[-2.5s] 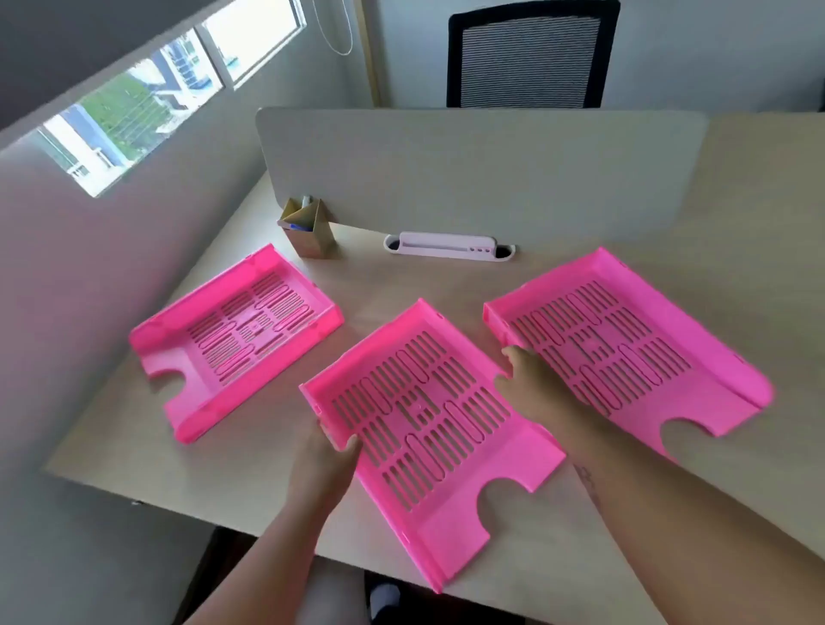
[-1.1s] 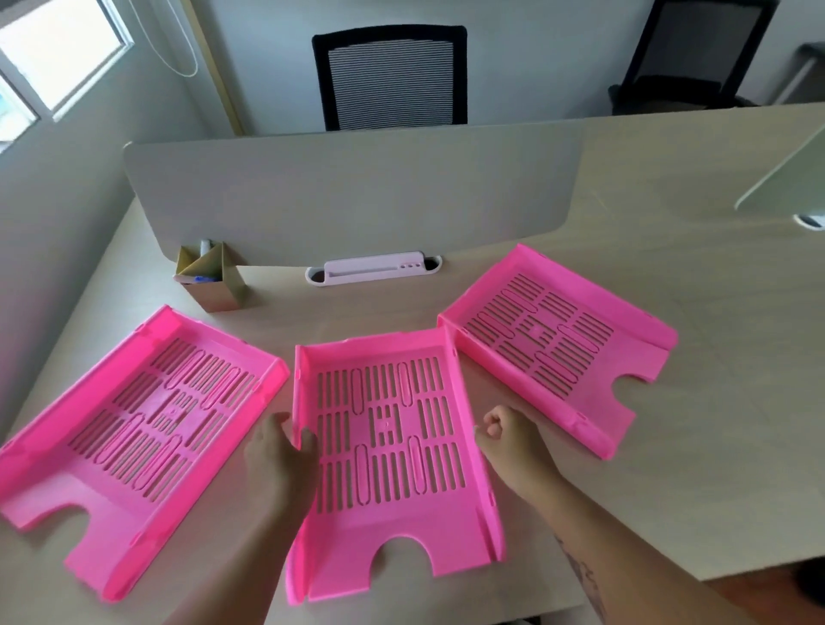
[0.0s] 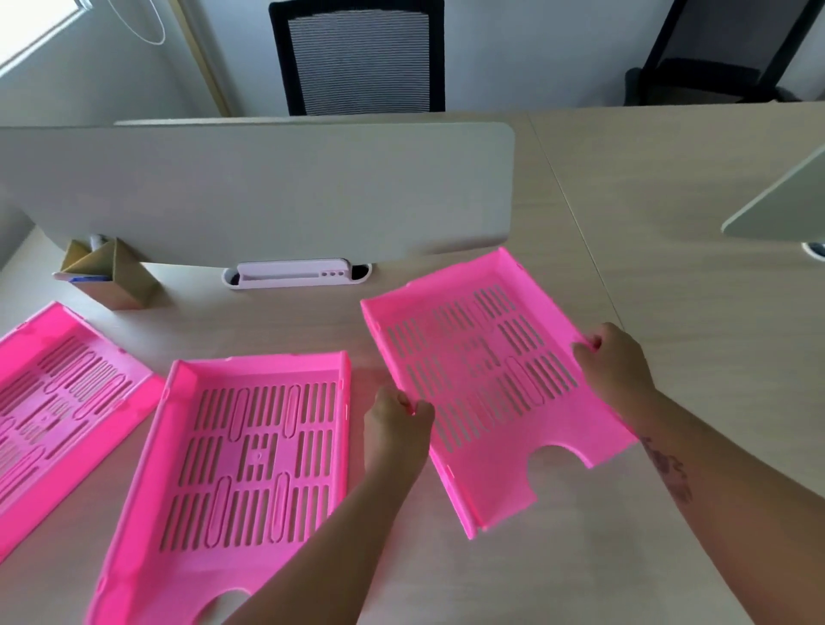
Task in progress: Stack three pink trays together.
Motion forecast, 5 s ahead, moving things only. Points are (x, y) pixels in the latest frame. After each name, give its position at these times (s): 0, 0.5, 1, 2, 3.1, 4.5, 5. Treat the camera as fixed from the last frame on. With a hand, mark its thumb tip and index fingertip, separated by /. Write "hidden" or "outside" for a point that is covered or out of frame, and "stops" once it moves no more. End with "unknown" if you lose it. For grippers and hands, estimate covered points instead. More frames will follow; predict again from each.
pink plastic letter tray: (483, 371) (293, 423) (246, 459) (253, 448) (277, 461) (277, 461) (272, 454)
pink plastic letter tray: (45, 412) (45, 412) (45, 412) (45, 412) (66, 422) (188, 403) (247, 422)
left hand: (417, 405)/(411, 411) (165, 407)/(158, 415) (121, 475)/(121, 484) (109, 484)/(150, 518) outside outside (37, 510)/(38, 545)
right hand: (584, 342)/(588, 350) (396, 429)/(400, 444) (328, 484)/(326, 505) (326, 457)/(330, 470) (7, 467)/(66, 425) (228, 426)/(237, 400) (303, 469)/(318, 416)

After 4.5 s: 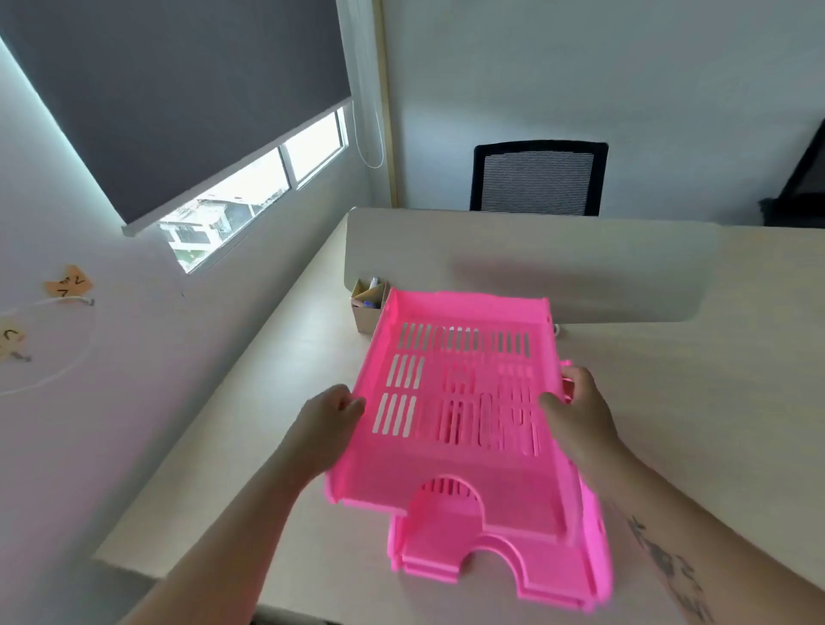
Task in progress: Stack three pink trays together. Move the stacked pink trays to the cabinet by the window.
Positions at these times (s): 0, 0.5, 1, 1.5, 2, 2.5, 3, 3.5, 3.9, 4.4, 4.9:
pink plastic letter tray: (483, 548) (487, 515) (491, 485) (494, 457) (493, 452) (488, 455) (527, 489) (516, 480) (517, 486) (531, 399) (379, 417)
pink plastic letter tray: (503, 483) (499, 469) (496, 454) (492, 439) (496, 436) (493, 429) (508, 440) (499, 456) (506, 457) (505, 349) (316, 329)
pink plastic letter tray: (458, 393) (487, 422) (491, 424) (492, 420) (493, 422) (493, 410) (511, 409) (503, 442) (504, 437) (500, 305) (273, 226)
left hand: (356, 400)/(351, 422) (394, 435)/(390, 461) (403, 448)/(399, 474) (409, 459)/(418, 460) (417, 519)/(412, 488) (408, 497)/(419, 488) (432, 476)/(448, 484) (433, 566)/(434, 567) (443, 555)/(443, 546) (428, 411)/(428, 413) outside/(112, 534)
right hand: (545, 395)/(548, 378) (580, 448)/(576, 415) (588, 456)/(583, 427) (593, 459)/(596, 430) (589, 515)/(594, 487) (584, 522)/(573, 513) (621, 478)/(606, 476) (614, 571)/(597, 537) (617, 556)/(601, 532) (621, 382)/(582, 383) (494, 260)/(431, 301)

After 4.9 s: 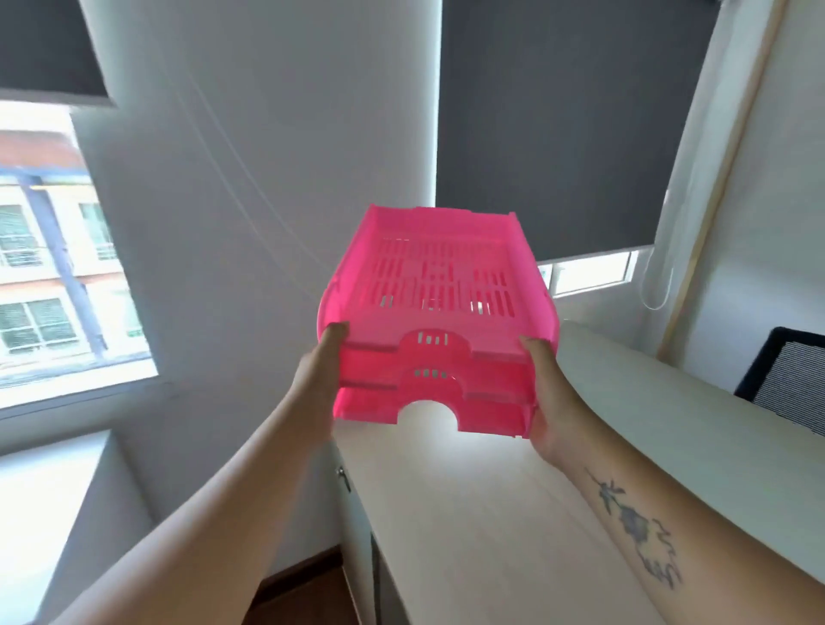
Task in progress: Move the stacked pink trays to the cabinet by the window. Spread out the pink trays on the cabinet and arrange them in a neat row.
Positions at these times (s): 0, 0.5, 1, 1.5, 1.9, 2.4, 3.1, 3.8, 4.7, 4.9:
pink plastic letter tray: (432, 354) (93, 395) outside outside outside outside outside stops
pink plastic letter tray: (434, 318) (77, 342) outside outside outside outside outside stops
pink plastic letter tray: (437, 281) (66, 282) outside outside outside outside outside outside outside outside
left hand: (348, 326)/(360, 341) outside unknown
right hand: (518, 334)/(503, 352) (173, 357)/(155, 372) outside outside outside outside outside outside outside outside

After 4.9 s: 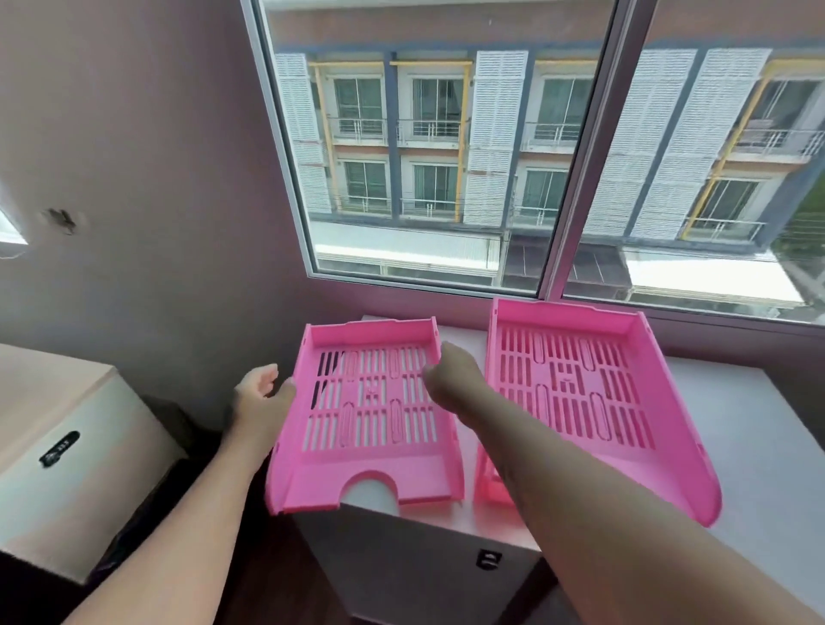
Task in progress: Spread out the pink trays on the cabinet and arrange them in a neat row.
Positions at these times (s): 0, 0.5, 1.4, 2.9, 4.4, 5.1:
pink plastic letter tray: (570, 389) (570, 389) (669, 393) (727, 439) (719, 416) (714, 415)
left hand: (290, 385)/(277, 371) (482, 326)/(478, 319) (586, 383)/(591, 392) (663, 433)/(632, 416) (658, 459)/(627, 418) (682, 458)/(634, 414)
right hand: (434, 366)/(442, 355) (647, 343)/(643, 331) (820, 441)/(795, 427) outside outside outside

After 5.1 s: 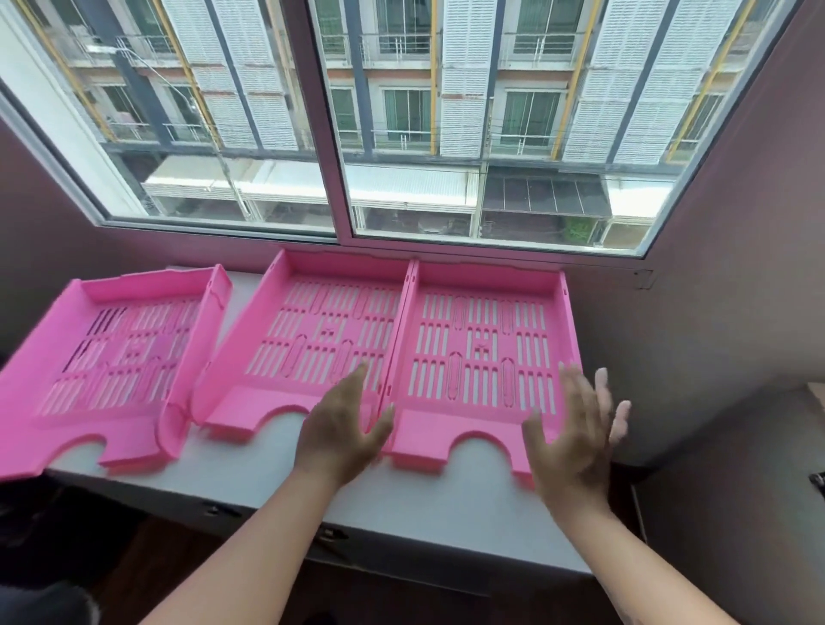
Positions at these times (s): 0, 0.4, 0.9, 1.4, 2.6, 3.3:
pink plastic letter tray: (129, 358) (129, 358) (123, 343) (157, 321) (147, 315) (160, 320)
left hand: (392, 404)/(366, 359) (250, 386)/(241, 351) (183, 370)/(176, 337) (206, 349)/(218, 328) (187, 406)/(209, 351) (223, 381)/(216, 345)
right hand: (539, 410)/(561, 370) (347, 397)/(363, 350) (247, 403)/(276, 372) (237, 406)/(275, 373) (242, 427)/(301, 379) (393, 403)/(398, 351)

